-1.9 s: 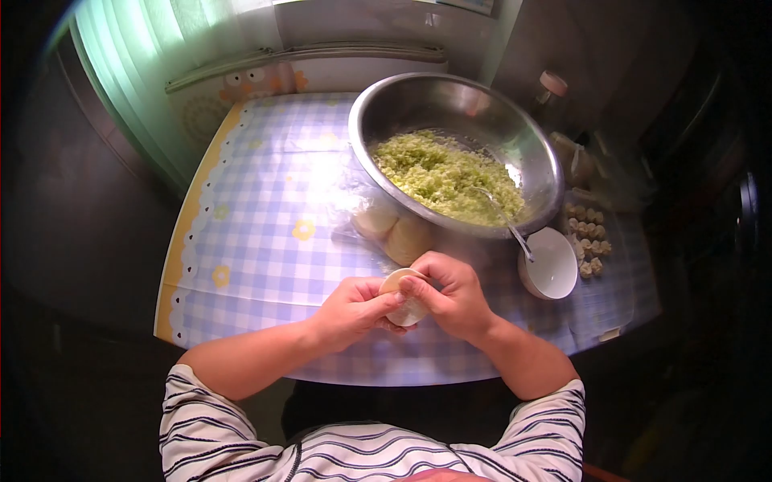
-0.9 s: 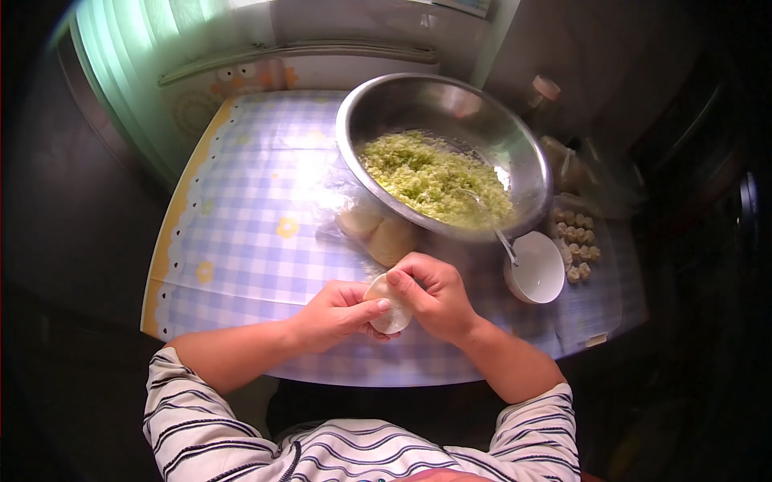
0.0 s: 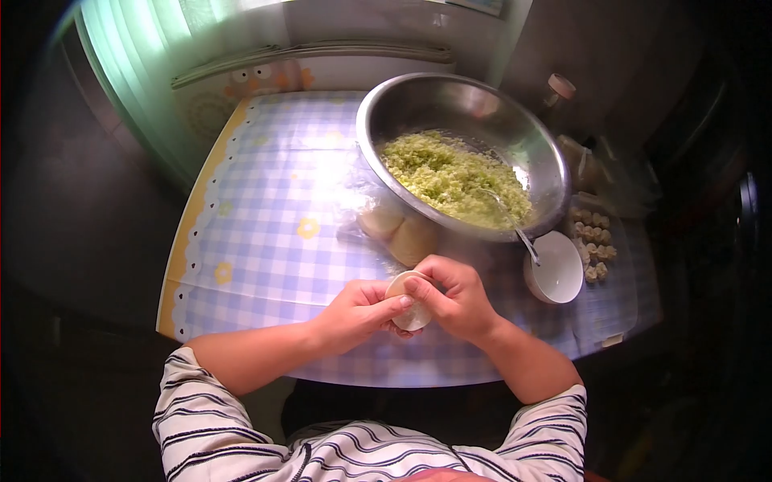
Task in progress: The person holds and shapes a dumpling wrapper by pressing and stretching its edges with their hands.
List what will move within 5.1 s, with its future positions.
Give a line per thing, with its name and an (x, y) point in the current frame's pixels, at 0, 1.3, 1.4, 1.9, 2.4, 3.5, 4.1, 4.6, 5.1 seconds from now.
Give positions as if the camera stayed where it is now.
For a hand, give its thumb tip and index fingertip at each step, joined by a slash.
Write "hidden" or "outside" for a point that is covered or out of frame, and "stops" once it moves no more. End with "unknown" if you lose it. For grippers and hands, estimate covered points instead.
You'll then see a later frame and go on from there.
round pale dumpling wrapper: (409, 301) (409, 303) (409, 303) (415, 289) (418, 287) (424, 285) (420, 288) (426, 282) (416, 281)
left hand: (407, 300)/(421, 308) (407, 300)/(422, 308) (407, 300)/(422, 308) (409, 310)/(421, 300) (256, 456)/(263, 463) (253, 458)/(265, 468) (251, 462)/(264, 475) (354, 310)/(366, 297) (414, 289)/(429, 286)
right hand: (411, 284)/(410, 290) (412, 285)/(410, 288) (412, 285)/(410, 287) (422, 267)/(413, 273) (424, 265)/(413, 270) (430, 264)/(419, 274) (426, 267)/(414, 277) (434, 260)/(416, 265) (428, 259)/(425, 261)

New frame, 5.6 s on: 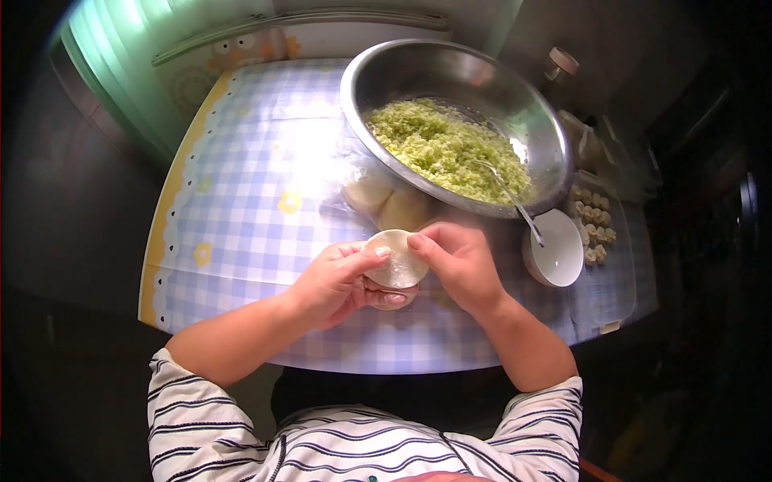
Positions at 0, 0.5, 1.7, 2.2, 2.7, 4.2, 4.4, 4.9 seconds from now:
round pale dumpling wrapper: (394, 259) (392, 268) (394, 265) (394, 266) (395, 268) (401, 273) stops
left hand: (387, 249)/(407, 256) (396, 261)/(412, 264) (398, 269)/(412, 270) (396, 268)/(412, 268) (397, 271)/(413, 272) (403, 276)/(417, 280) stops
right hand: (412, 243)/(407, 248) (408, 245)/(403, 249) (411, 243)/(399, 253) (403, 255)/(398, 259) (401, 259)/(395, 262) (407, 249)/(398, 259) (409, 246)/(397, 257) (404, 257)/(402, 264)

